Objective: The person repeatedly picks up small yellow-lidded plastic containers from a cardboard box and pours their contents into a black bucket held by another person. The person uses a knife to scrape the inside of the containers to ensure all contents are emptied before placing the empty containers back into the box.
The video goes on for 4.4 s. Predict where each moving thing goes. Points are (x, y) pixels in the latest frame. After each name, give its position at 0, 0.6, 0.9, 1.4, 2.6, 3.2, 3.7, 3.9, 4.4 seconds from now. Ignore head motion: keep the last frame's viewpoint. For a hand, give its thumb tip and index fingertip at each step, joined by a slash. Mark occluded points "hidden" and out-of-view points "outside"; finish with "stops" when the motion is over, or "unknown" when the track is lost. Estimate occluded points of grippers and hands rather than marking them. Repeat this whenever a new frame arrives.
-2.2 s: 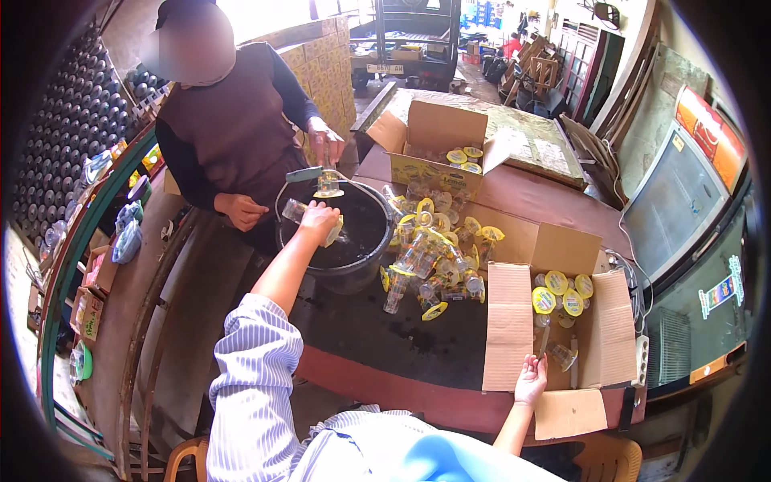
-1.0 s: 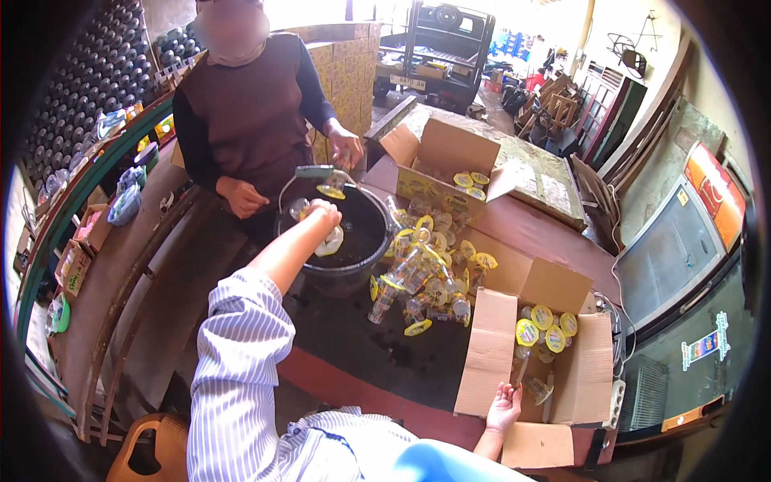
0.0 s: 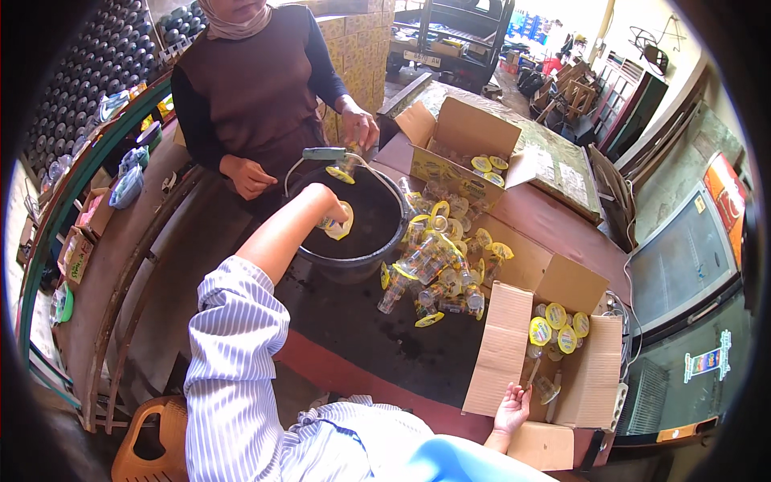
clear plastic cup with yellow lid: (334, 221) (328, 227) (331, 229) (335, 208) (319, 234) (320, 236) (316, 231) (317, 238) (379, 280)
left hand: (343, 230)/(321, 221) (336, 229)/(322, 228) (338, 242)/(320, 238) (344, 213)/(327, 193) (327, 240)/(313, 227) (330, 238)/(316, 240) (331, 233)/(316, 237) (330, 239)/(315, 246) (383, 284)/(386, 269)

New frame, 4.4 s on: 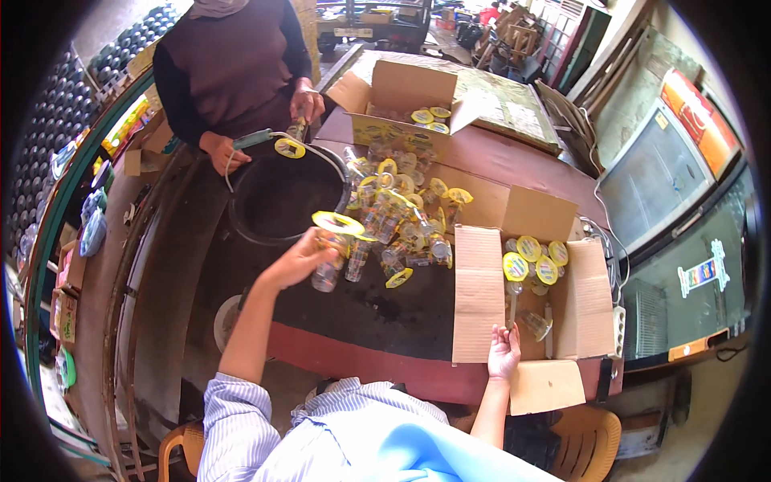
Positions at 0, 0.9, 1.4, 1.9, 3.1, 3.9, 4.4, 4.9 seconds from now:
clear plastic cup with yellow lid: (331, 248) (428, 186) (432, 186) hidden hidden hidden hidden hidden
small flat-bladed knife: (511, 316) (502, 325) (504, 325) (535, 347) (539, 351) (328, 226) (308, 187) (273, 181)
clear plastic cup with yellow lid: (537, 325) (537, 325) (537, 325) (537, 325) (449, 300) (302, 236) (280, 202) (276, 199)
left hand: (335, 250)/(336, 236) (439, 191)/(412, 166) (440, 194)/(424, 164) (521, 307)/(536, 294) (456, 330)/(458, 282) (326, 251)/(308, 216) (306, 211)/(284, 188) (301, 205)/(278, 186)
right hand: (515, 331)/(514, 324) (506, 340)/(508, 333) (508, 341)/(509, 333) (532, 364)/(532, 356) (541, 369)/(542, 361) (351, 235)/(347, 222) (332, 193)/(325, 182) (287, 180)/(283, 177)

